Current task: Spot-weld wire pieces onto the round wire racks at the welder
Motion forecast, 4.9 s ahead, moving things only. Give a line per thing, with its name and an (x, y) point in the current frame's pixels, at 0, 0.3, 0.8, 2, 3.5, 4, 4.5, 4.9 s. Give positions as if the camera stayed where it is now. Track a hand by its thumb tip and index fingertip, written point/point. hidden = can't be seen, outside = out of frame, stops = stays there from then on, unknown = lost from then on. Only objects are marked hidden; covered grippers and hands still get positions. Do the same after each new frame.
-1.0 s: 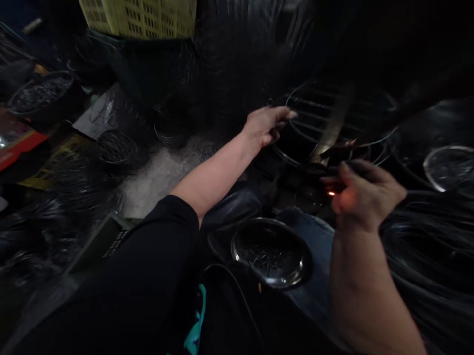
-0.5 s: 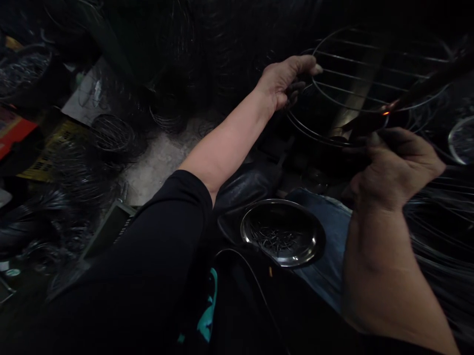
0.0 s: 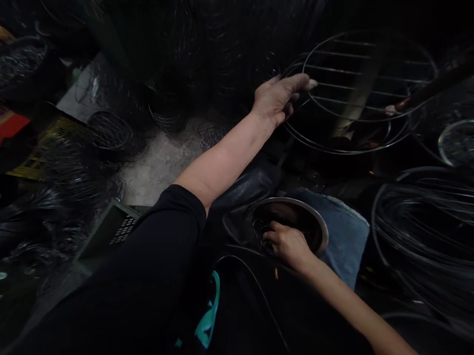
round wire rack: (361, 91) (359, 94) (355, 97) (363, 89) (370, 86) (361, 92) (362, 103) (357, 111)
short wire piece: hidden hidden (353, 242) (359, 131) (376, 124) hidden hidden hidden
short wire piece: hidden hidden hidden hidden hidden hidden (278, 232) (347, 251)
left hand: (310, 80)/(296, 84) (311, 91)/(294, 86) (315, 92)/(291, 86) (323, 93)/(300, 86) (326, 78)/(309, 77) (319, 63)/(308, 66) (316, 92)/(293, 86) (318, 101)/(293, 95)
right hand: (276, 242)/(265, 243) (279, 242)/(267, 244) (359, 241)/(354, 239) (366, 134)/(359, 133) (378, 122)/(377, 125) (272, 232)/(262, 230) (279, 230)/(278, 230) (347, 249)/(349, 246)

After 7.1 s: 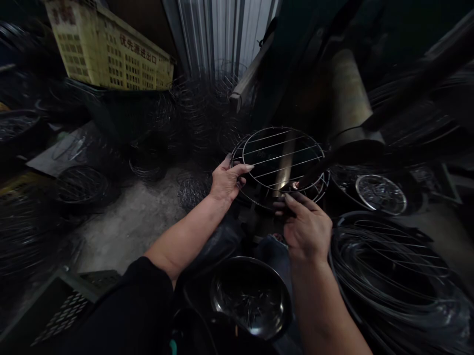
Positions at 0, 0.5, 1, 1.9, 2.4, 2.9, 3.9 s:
short wire piece: (284, 193) (289, 196) (292, 191) (294, 199) hidden hidden hidden
short wire piece: hidden hidden hidden hidden hidden (297, 217) (287, 197)
left hand: (255, 166)/(242, 158) (256, 167)/(244, 156) (258, 164)/(245, 154) (259, 162)/(245, 159) (257, 148)/(247, 146) (255, 171)/(239, 154) (255, 168)/(239, 150)
right hand: (284, 194)/(289, 195) (289, 199)/(293, 200) (293, 193)/(296, 193) (291, 197)/(294, 199) (310, 320)/(297, 309) (303, 220)/(296, 216) (289, 198)/(294, 199)

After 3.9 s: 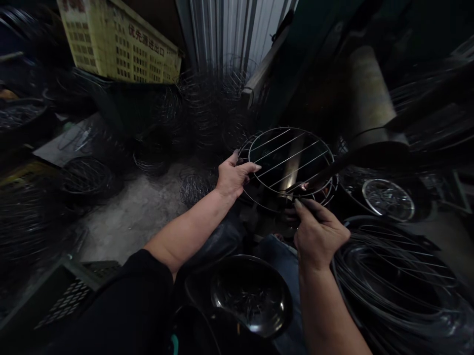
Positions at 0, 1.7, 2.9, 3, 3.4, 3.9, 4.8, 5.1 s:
round wire rack: (288, 169) (295, 170) (286, 182) (286, 181) (287, 175) (283, 170) (287, 167) (288, 167)
short wire piece: hidden hidden (303, 295) (306, 279) (298, 208) (289, 202) (293, 194) (295, 192)
left hand: (261, 166)/(246, 148) (261, 139)/(258, 140) (258, 177)/(243, 174) (258, 178)/(243, 174) (261, 174)/(245, 167) (260, 171)/(247, 161) (262, 164)/(247, 157) (263, 161)/(248, 157)
right hand: (296, 198)/(301, 199) (279, 254)/(277, 251) (304, 296)/(303, 288) (306, 280)/(303, 268) (296, 209)/(298, 203) (291, 206)/(291, 202) (297, 194)/(300, 198) (298, 192)/(300, 195)

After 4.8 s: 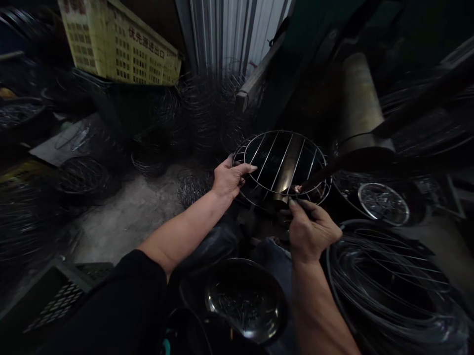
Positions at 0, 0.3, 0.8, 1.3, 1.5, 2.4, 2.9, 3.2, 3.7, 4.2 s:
short wire piece: hidden hidden hidden hidden hidden (305, 252) (288, 203) (286, 199) (291, 200) (293, 197)
left hand: (258, 167)/(243, 159) (259, 164)/(244, 159) (260, 163)/(247, 157) (254, 152)/(251, 158) (253, 152)/(252, 160) (253, 173)/(241, 167) (258, 169)/(245, 161) (258, 166)/(247, 157) (260, 165)/(251, 158) (261, 162)/(250, 157)
right hand: (292, 198)/(295, 201) (293, 195)/(295, 198) (288, 204)/(293, 203) (278, 237)/(279, 232) (240, 299)/(233, 299) (304, 255)/(304, 249) (289, 205)/(290, 202) (288, 201)/(292, 201) (294, 202)/(297, 204) (294, 198)/(297, 200)

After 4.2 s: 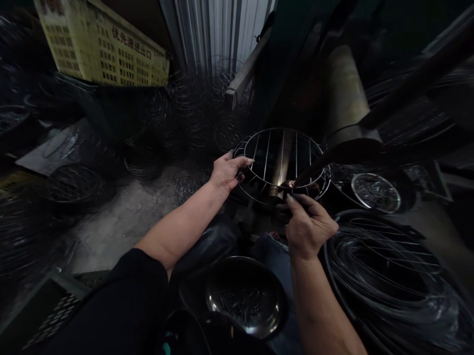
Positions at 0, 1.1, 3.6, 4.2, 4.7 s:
round wire rack: (282, 167) (280, 171) (246, 196) (273, 238) (227, 222)
short wire piece: (287, 192) (283, 202) hidden hidden hidden
left hand: (254, 160)/(243, 155) (255, 162)/(243, 152) (223, 203)/(243, 168) (240, 224)/(271, 206) (227, 235)/(267, 258)
right hand: (289, 193)/(292, 195) (283, 203)/(289, 200) (320, 275)/(325, 242) (318, 268)/(320, 246) (235, 237)/(233, 222)

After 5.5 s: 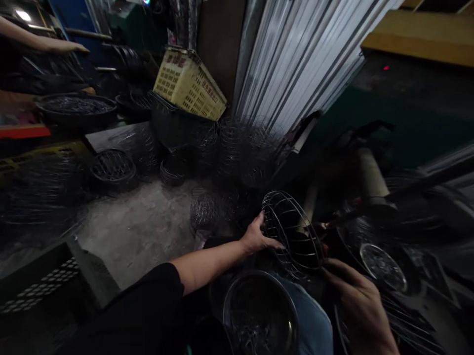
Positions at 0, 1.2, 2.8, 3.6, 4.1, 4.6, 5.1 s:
round wire rack: (292, 235) (306, 228) (311, 235) (309, 238) stops
right hand: (319, 269)/(321, 263) (336, 260)/(338, 259) (342, 255)/(345, 255) (340, 246)/(338, 243) (339, 247)/(336, 245) (335, 235)/(334, 235) (337, 243)/(336, 241)

